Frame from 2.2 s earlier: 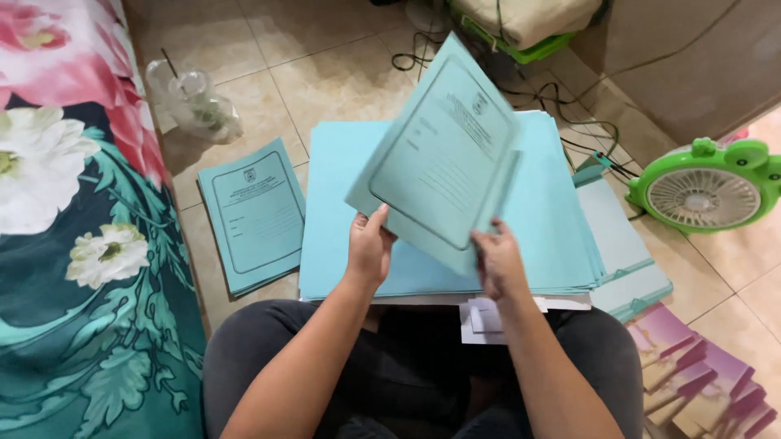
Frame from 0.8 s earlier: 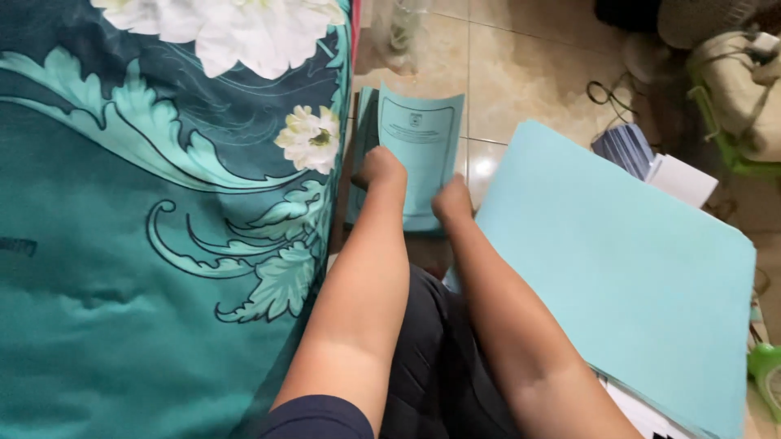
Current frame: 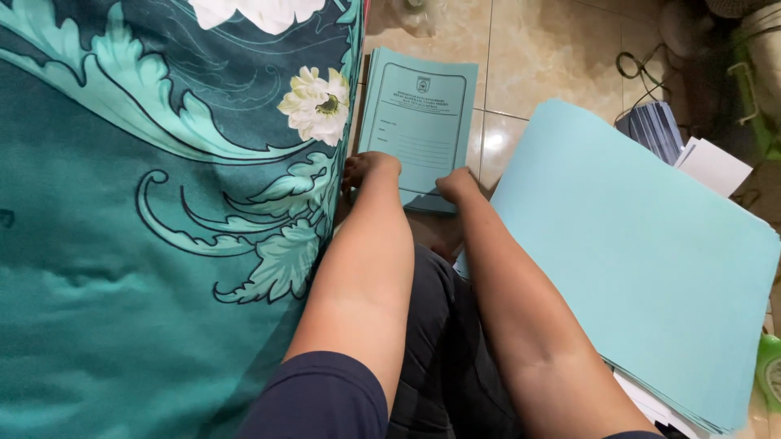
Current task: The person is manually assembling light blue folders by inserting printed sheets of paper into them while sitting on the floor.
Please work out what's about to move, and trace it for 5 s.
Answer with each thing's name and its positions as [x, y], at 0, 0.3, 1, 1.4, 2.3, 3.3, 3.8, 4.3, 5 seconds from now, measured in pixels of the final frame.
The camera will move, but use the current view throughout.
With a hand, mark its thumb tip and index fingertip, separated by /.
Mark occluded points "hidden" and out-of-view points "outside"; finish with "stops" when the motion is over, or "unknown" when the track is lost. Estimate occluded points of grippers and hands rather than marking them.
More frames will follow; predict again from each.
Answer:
light blue printed folder: [417, 128] [408, 126] [421, 155] stops
light blue printed folder: [628, 256] [628, 256] [628, 256] [628, 256] [739, 342] [649, 276] [626, 252] [587, 233] [602, 249]
left hand: [386, 153]/[348, 162] [383, 149]/[343, 160] [572, 277]/[586, 254] [652, 417]/[670, 385] [693, 407]/[699, 416] [672, 355]/[692, 333] [674, 351]/[684, 312] [662, 339]/[670, 299] [663, 334]/[667, 305]
right hand: [443, 182]/[463, 178] [438, 176]/[460, 170] [727, 395]/[735, 386] [735, 404]/[736, 402] outside/[763, 417] [699, 405]/[693, 370] [670, 382]/[680, 349] [681, 245]/[703, 220] [668, 322]/[685, 294]

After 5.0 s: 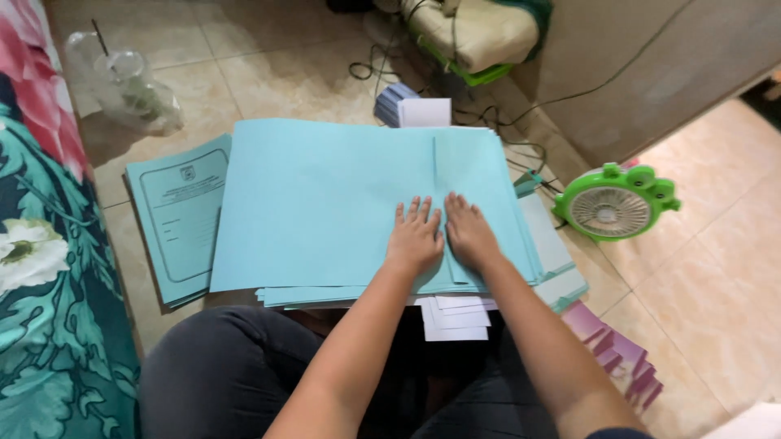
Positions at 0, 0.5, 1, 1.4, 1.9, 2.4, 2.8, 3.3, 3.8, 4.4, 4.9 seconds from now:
light blue printed folder: [339, 205] [335, 212] [337, 216] [347, 211] [347, 210] [350, 212] [350, 210] [413, 206] [369, 221] [356, 221] [364, 225]
left hand: [440, 235]/[437, 212] [443, 244]/[435, 215] [446, 244]/[438, 215] [444, 237]/[433, 209] [462, 242]/[449, 213] [460, 240]/[447, 210] [460, 231]/[451, 212] [490, 184]/[483, 183] [318, 223]/[305, 203] [364, 231]/[342, 202] [361, 229]/[340, 201]
right hand: [449, 223]/[447, 197] [452, 239]/[445, 212] [434, 162]/[436, 141] [451, 248]/[454, 218] [461, 247]/[468, 256] [468, 259]/[480, 265] [464, 262]/[474, 247] [512, 268]/[515, 241] [454, 262]/[450, 248] [398, 262]/[408, 235] [383, 163]/[393, 140]

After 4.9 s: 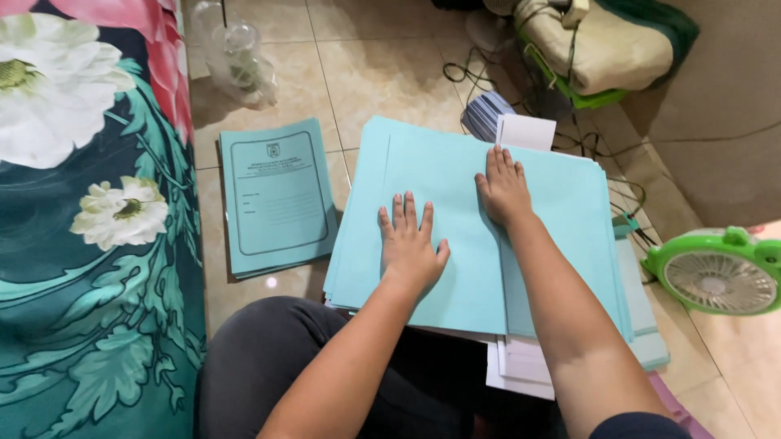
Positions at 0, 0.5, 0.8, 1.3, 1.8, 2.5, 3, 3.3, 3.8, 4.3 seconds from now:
light blue printed folder: [437, 232] [442, 231] [440, 236] [444, 236] [470, 247] [466, 239] [294, 146] [296, 180] [291, 182] [289, 188]
left hand: [444, 242]/[427, 207] [447, 240]/[431, 205] [445, 243]/[429, 208] [444, 244]/[430, 207] [475, 250]/[484, 225] [403, 229]/[402, 218] [243, 165]/[233, 155] [260, 198]/[250, 193] [255, 201]/[243, 200] [267, 197]/[254, 196]
right hand: [476, 174]/[490, 151] [480, 297]/[497, 268] [482, 289]/[498, 285] [494, 270]/[499, 274] [476, 314]/[477, 303] [516, 284]/[525, 263] [348, 181]/[344, 167] [353, 198]/[359, 191] [343, 203]/[352, 199] [323, 146]/[334, 146]

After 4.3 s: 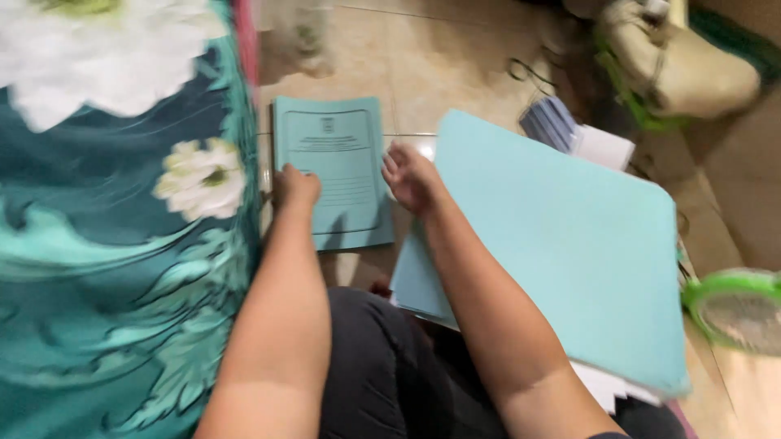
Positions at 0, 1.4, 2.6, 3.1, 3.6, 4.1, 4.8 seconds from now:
light blue printed folder: [549, 250] [549, 250] [505, 269] [489, 245] [477, 233] [464, 232] [466, 233]
left hand: [308, 178]/[292, 173] [597, 377]/[612, 355] [609, 389]/[601, 386] [588, 357]/[609, 335] [592, 348]/[600, 307] [579, 336]/[581, 293] [581, 328]/[580, 289]
right hand: [388, 137]/[393, 136] [698, 381]/[693, 374] [671, 384]/[662, 366] [625, 369]/[620, 339] [609, 370]/[600, 333] [597, 214]/[608, 189] [574, 381]/[580, 340]

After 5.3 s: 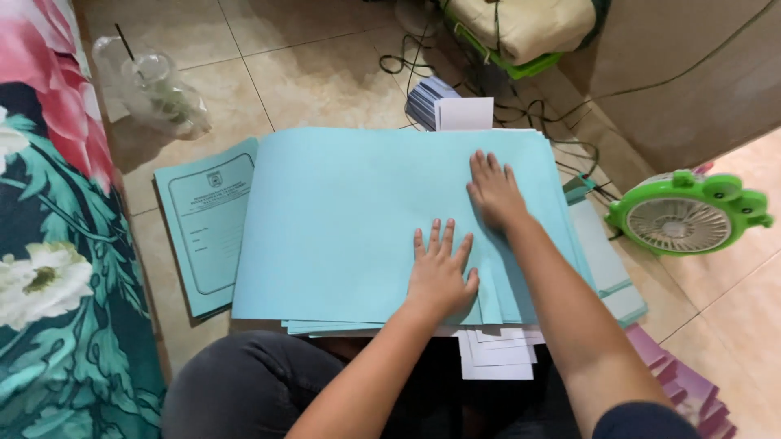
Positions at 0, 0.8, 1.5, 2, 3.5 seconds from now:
light blue printed folder: [366, 226] [364, 228] [440, 239] [452, 234] [418, 227]
left hand: [474, 273]/[468, 238] [458, 265]/[462, 238] [501, 265]/[513, 249] [476, 257]/[482, 241] [423, 240]/[397, 204]
right hand: [468, 184]/[472, 158] [482, 287]/[504, 291] [508, 358]/[508, 351] [580, 276]/[567, 280] [444, 211]/[455, 181]

